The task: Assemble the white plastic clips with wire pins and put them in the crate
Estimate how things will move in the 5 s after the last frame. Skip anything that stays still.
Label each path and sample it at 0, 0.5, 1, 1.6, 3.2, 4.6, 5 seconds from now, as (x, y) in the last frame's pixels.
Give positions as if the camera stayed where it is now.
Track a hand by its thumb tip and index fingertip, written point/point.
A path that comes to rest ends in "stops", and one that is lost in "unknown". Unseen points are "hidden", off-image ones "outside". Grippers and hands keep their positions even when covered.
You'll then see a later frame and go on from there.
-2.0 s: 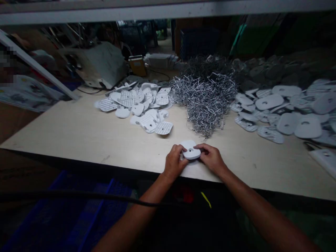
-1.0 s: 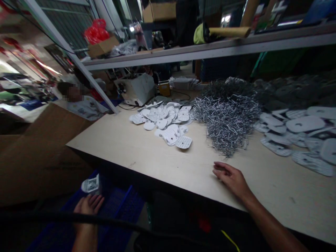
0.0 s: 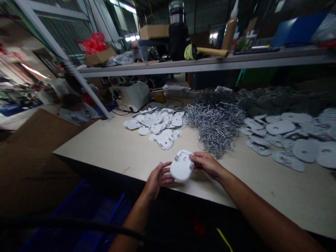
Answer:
large ribbed white clip half: (182, 166) (181, 178) (179, 175) (180, 174) hidden hidden (193, 174)
small white clip half: (259, 141) (254, 143) (249, 144) (261, 178) (236, 173) stops
left hand: (164, 164)/(172, 165) (178, 168)/(192, 169) (176, 165)/(189, 164) (178, 165)/(187, 161) unknown
right hand: (188, 157)/(188, 162) (241, 152)/(249, 141) (252, 150)/(251, 148) (265, 162)/(262, 162) outside (287, 151)/(311, 147) (279, 172)/(278, 158)

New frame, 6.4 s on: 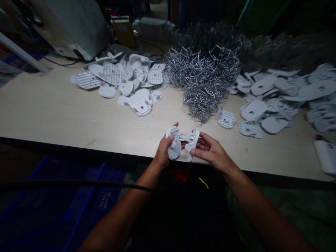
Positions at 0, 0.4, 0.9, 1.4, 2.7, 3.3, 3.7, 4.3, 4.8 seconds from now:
large ribbed white clip half: (174, 143) (177, 146) (181, 147) (183, 145) (166, 135) (170, 134) (172, 134) (177, 136) (177, 136)
small white clip half: (193, 143) (190, 146) (193, 147) (193, 146) (168, 128) (172, 128) (173, 127) (178, 127) (178, 127)
bent wire pin: hidden hidden hidden hidden hidden hidden (205, 124) (204, 137) (205, 137)
left hand: (174, 135)/(177, 125) (175, 132)/(180, 129) (177, 135)/(186, 129) (181, 135)/(188, 131) (161, 135)/(157, 126) (169, 135)/(160, 125) (168, 136)/(162, 128) (161, 140)/(158, 129) (165, 146)/(165, 130)
right hand: (190, 153)/(189, 134) (184, 162)/(190, 133) (188, 164)/(196, 133) (187, 164)/(195, 133) (211, 111)/(209, 113) (209, 121)/(205, 123) (209, 121)/(207, 125) (210, 134)/(210, 134) (215, 132)/(213, 133)

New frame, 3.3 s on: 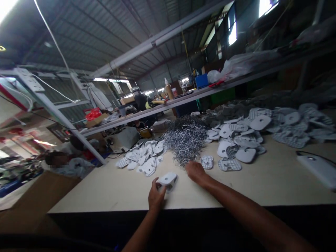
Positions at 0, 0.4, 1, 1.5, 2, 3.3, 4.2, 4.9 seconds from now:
large ribbed white clip half: (167, 185) (169, 184) (173, 185) (173, 185) (173, 185) (173, 185) (173, 185) (176, 191)
small white clip half: (167, 178) (168, 178) (172, 177) (172, 177) (172, 177) (172, 177) (172, 177) (174, 183)
bent wire pin: hidden (187, 169) (188, 180) (191, 179) (183, 190) (168, 192) (167, 189) (170, 195)
left hand: (164, 184)/(159, 178) (163, 185)/(160, 180) (158, 188)/(157, 181) (162, 195)/(161, 181) (161, 202)/(163, 192) (166, 193)/(167, 199) (165, 189)/(167, 185) (167, 194)/(169, 179)
right hand: (189, 166)/(189, 168) (188, 166)/(189, 169) (188, 175)/(193, 176) (194, 173)/(193, 174) (187, 182)/(185, 182) (168, 192)/(172, 192) (167, 184)/(174, 187) (171, 191)/(178, 190)

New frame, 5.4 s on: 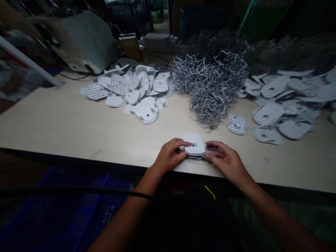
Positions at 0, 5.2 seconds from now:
left hand: (185, 153)/(191, 145) (144, 124)/(135, 115)

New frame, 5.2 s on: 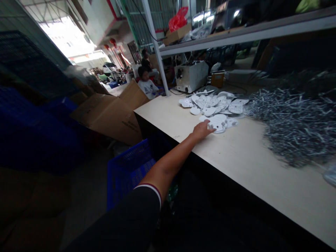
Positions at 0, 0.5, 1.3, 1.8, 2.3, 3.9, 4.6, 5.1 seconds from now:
small white clip half: (331, 175) (331, 175) (331, 175) (331, 175) outside (246, 158) (234, 160) (235, 160)
large ribbed white clip half: (217, 124) (213, 130) (243, 167) (245, 156) (233, 155) (212, 159) (213, 156) (218, 157)
left hand: (215, 130)/(210, 122) (212, 128)/(211, 121) (246, 160)/(251, 145) (243, 147)/(244, 143) (228, 140)/(241, 144) (207, 146)/(217, 144) (214, 144)/(218, 141) (222, 147)/(223, 142)

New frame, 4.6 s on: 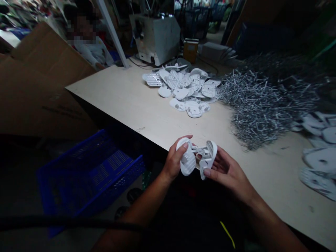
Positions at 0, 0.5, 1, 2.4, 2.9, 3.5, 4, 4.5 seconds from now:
small white clip half: (208, 158) (211, 159) (215, 164) (208, 135) stops
large ribbed white clip half: (186, 156) (191, 158) (197, 163) (201, 141) (201, 142) (207, 143) stops
bent wire pin: hidden hidden hidden hidden hidden hidden (273, 150) (284, 144)
left hand: (187, 143)/(191, 137) (197, 149)/(197, 138) (197, 147)/(206, 143) (207, 144)/(200, 126) (214, 144)/(201, 125) (219, 148)/(205, 126) (207, 146)/(198, 127) (196, 140)/(195, 131)
right hand: (205, 172)/(207, 144) (204, 175)/(212, 145) (203, 182)/(217, 148) (295, 142)/(288, 142) (286, 148)/(285, 148) (297, 148)/(288, 147) (278, 151)/(278, 149) (294, 139)/(291, 140)

